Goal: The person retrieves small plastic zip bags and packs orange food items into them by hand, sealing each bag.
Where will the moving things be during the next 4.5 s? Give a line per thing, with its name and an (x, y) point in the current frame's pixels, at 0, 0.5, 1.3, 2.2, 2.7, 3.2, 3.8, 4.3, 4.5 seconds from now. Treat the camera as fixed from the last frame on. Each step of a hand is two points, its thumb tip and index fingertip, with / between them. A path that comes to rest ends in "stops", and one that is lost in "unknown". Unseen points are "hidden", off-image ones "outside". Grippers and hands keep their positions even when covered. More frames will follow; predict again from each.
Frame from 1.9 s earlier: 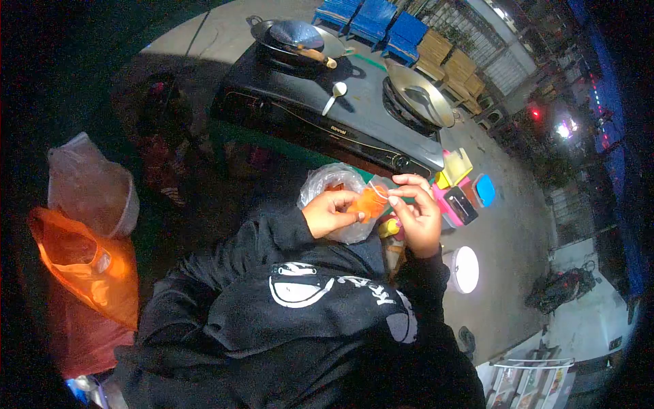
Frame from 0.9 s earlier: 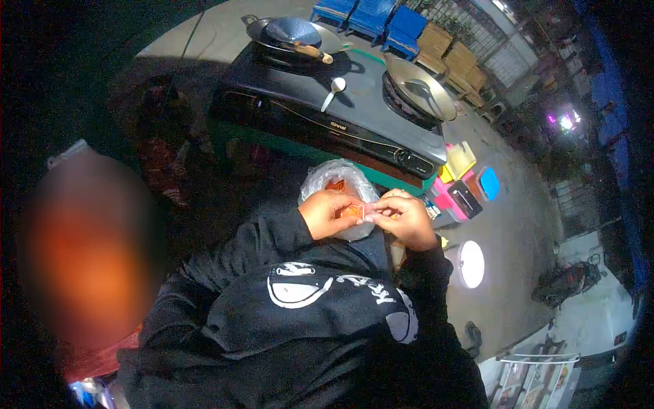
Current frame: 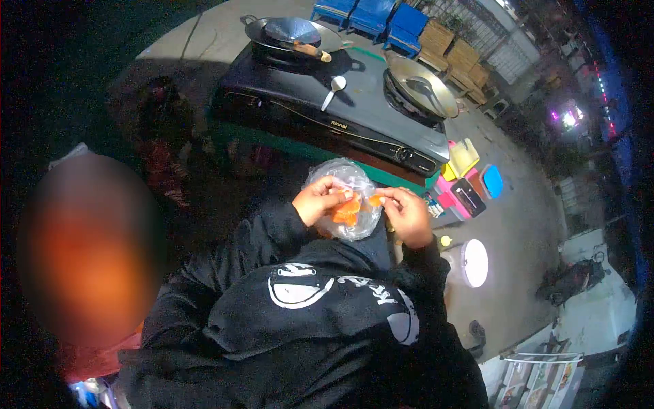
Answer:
small clear zip bag: (347, 209) (354, 209) (356, 210) (366, 222) (354, 219) (338, 211) hidden hidden hidden
left hand: (349, 195)/(350, 191) (357, 202)/(361, 198) (353, 206)/(350, 205) (366, 212)/(359, 217) (342, 199)/(339, 204) (330, 219)/(330, 205) unknown
right hand: (388, 198)/(383, 191) (373, 201)/(373, 198) (370, 209)/(374, 203) (368, 222)/(374, 214) (372, 218)/(378, 216) (375, 217)/(383, 214) (366, 223)/(371, 217) (367, 224)/(371, 220) (362, 224)/(365, 220)

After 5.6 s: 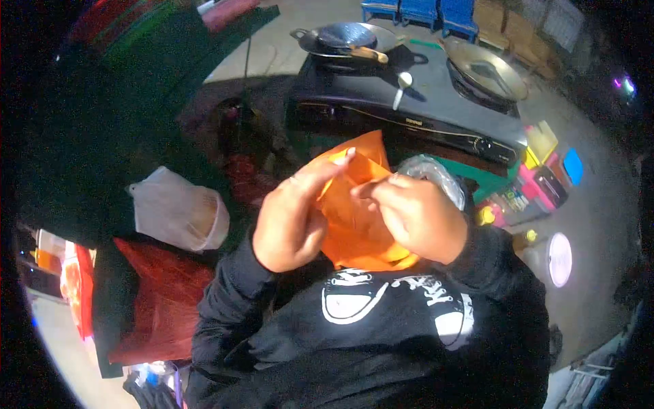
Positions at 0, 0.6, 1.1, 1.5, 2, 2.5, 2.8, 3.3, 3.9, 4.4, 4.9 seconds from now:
orange tote bag: (358, 210) (365, 212) (354, 205) (360, 207) (361, 204) (356, 210) (359, 220) (346, 220) (346, 224) (321, 209) (165, 269)
small clear zip bag: hidden hidden (368, 200) (374, 199) (379, 206) (380, 193) (380, 199) hidden hidden (389, 202) (408, 183)
left hand: (312, 197)/(338, 159) (341, 225)/(376, 190) (307, 217)/(332, 161) (333, 211)/(334, 161) (339, 199)/(328, 153) (313, 199)/(312, 155) (322, 208)/(326, 165) (316, 227)/(324, 163) (326, 249)/(345, 184) (256, 205)/(251, 163) (107, 247)/(101, 240)
right hand: (386, 210)/(366, 196) (347, 228)/(332, 214) (375, 207)/(382, 208) (390, 205)/(379, 205) (393, 199)/(374, 196) (404, 184)/(387, 189) (399, 196)/(388, 183) (380, 253)/(372, 247) (339, 240)/(330, 225) (414, 191)/(387, 177) (413, 183)/(397, 178)

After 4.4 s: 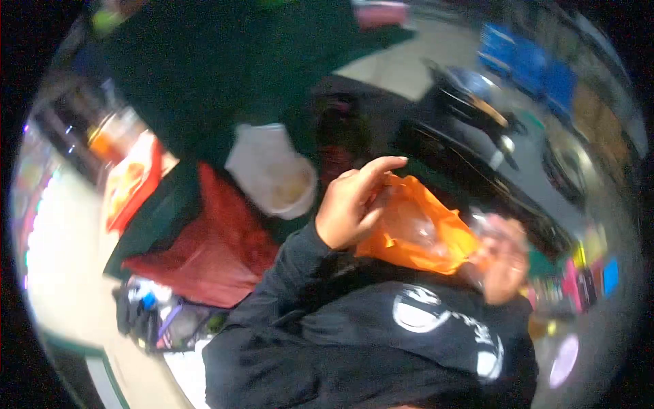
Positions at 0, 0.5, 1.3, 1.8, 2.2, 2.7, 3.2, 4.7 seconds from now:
orange tote bag: (414, 227) (241, 214) (252, 225) stops
small clear zip bag: (484, 240) (497, 233) (473, 245) (470, 254) (475, 263) (474, 263) (478, 259) (483, 251)
left hand: (380, 198)/(395, 163) (195, 165)/(191, 156) (435, 251)/(432, 218) (461, 248)/(461, 247) (465, 252)/(464, 252) (461, 251)/(460, 250) (459, 249)/(458, 247) (474, 255)/(479, 244)
right hand: (506, 239)/(489, 221) (502, 234)/(490, 226) (475, 241)/(473, 245) (488, 258)/(490, 258) (484, 264)/(484, 252) (494, 263)/(497, 248) (511, 260)/(504, 257) (492, 258)/(497, 256)

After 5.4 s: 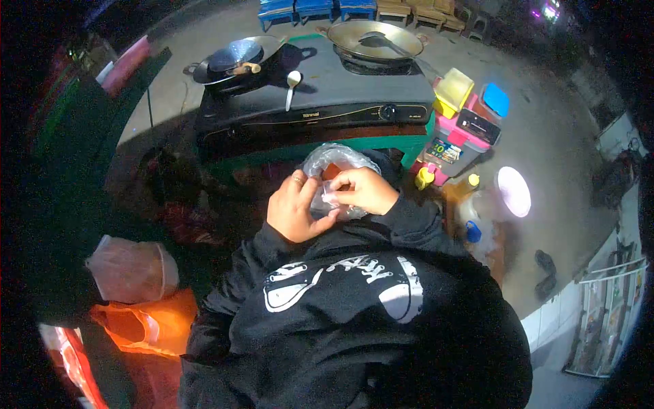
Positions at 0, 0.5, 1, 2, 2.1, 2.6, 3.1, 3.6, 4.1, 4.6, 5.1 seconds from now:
small clear zip bag: (324, 196) (296, 187) (300, 193) (274, 170) (271, 165) (320, 177) (339, 175) (338, 185) stops
handful of orange chips: hidden hidden hidden hidden hidden (357, 170) (358, 165) (350, 171) (349, 166) (346, 172) (338, 181)
left hand: (333, 210)/(318, 182) (310, 202)/(289, 173) (313, 210)/(291, 173) (286, 182)/(273, 154) (287, 179)/(272, 150) (331, 181)/(315, 164) (349, 184)/(332, 164) (348, 191)/(332, 173) (346, 193)/(331, 172) stops
right hand: (332, 196)/(327, 192) (335, 181)/(333, 179) (323, 196)/(322, 190) (327, 195)/(332, 192) (326, 193)/(331, 187) (351, 178)/(352, 174) (346, 156)/(349, 162) (341, 165)/(339, 172) (336, 171)/(349, 169) (332, 164)/(340, 166) (328, 159)/(333, 161)

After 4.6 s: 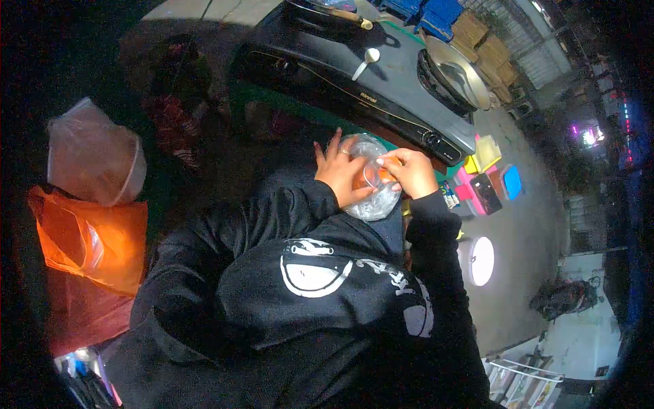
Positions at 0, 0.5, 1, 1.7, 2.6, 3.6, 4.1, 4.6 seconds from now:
small clear zip bag: (370, 176) (369, 175) (364, 166) (362, 165) (364, 174) stops
handful of orange chips: (385, 173) (370, 175) (369, 164) (362, 165) hidden hidden hidden hidden
handful of orange chips: hidden hidden hidden hidden (396, 166) (374, 175) (370, 169) hidden
right hand: (379, 158)/(382, 163) (382, 153)/(382, 156) (389, 170)/(383, 168) (340, 170)/(340, 156) (391, 168)/(398, 163) (377, 175)/(370, 159) (379, 166)/(372, 158) (379, 165)/(373, 153)

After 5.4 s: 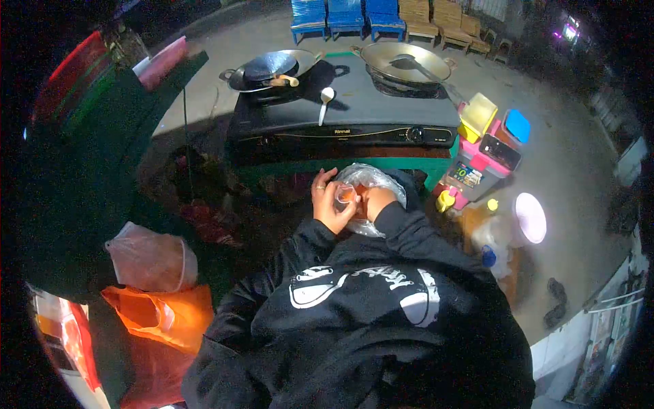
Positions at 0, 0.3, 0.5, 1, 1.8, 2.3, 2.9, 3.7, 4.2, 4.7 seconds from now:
small clear zip bag: (344, 194) (353, 197) (356, 200) (356, 199) (357, 200) (359, 195) (355, 196) (371, 191) (367, 208) (360, 208)
handful of orange chips: hidden (370, 183) (361, 187) (358, 193) (357, 199) hidden hidden hidden hidden hidden
left hand: (356, 199)/(344, 186) (361, 203)/(350, 188) (363, 206)/(350, 190) (364, 207)/(351, 189) (363, 206)/(351, 191) (365, 202)/(355, 182) (357, 195)/(357, 183) (368, 208)/(367, 190) (370, 215)/(367, 182) (358, 199)/(363, 194)
right hand: (356, 205)/(360, 198) (371, 189)/(374, 183) (363, 195)/(367, 196) (356, 194)/(360, 196) (365, 192)/(363, 184) (371, 187)/(371, 183) (376, 183)/(375, 178) (392, 175)/(391, 170) (382, 189)/(381, 184) (377, 193)/(375, 184)

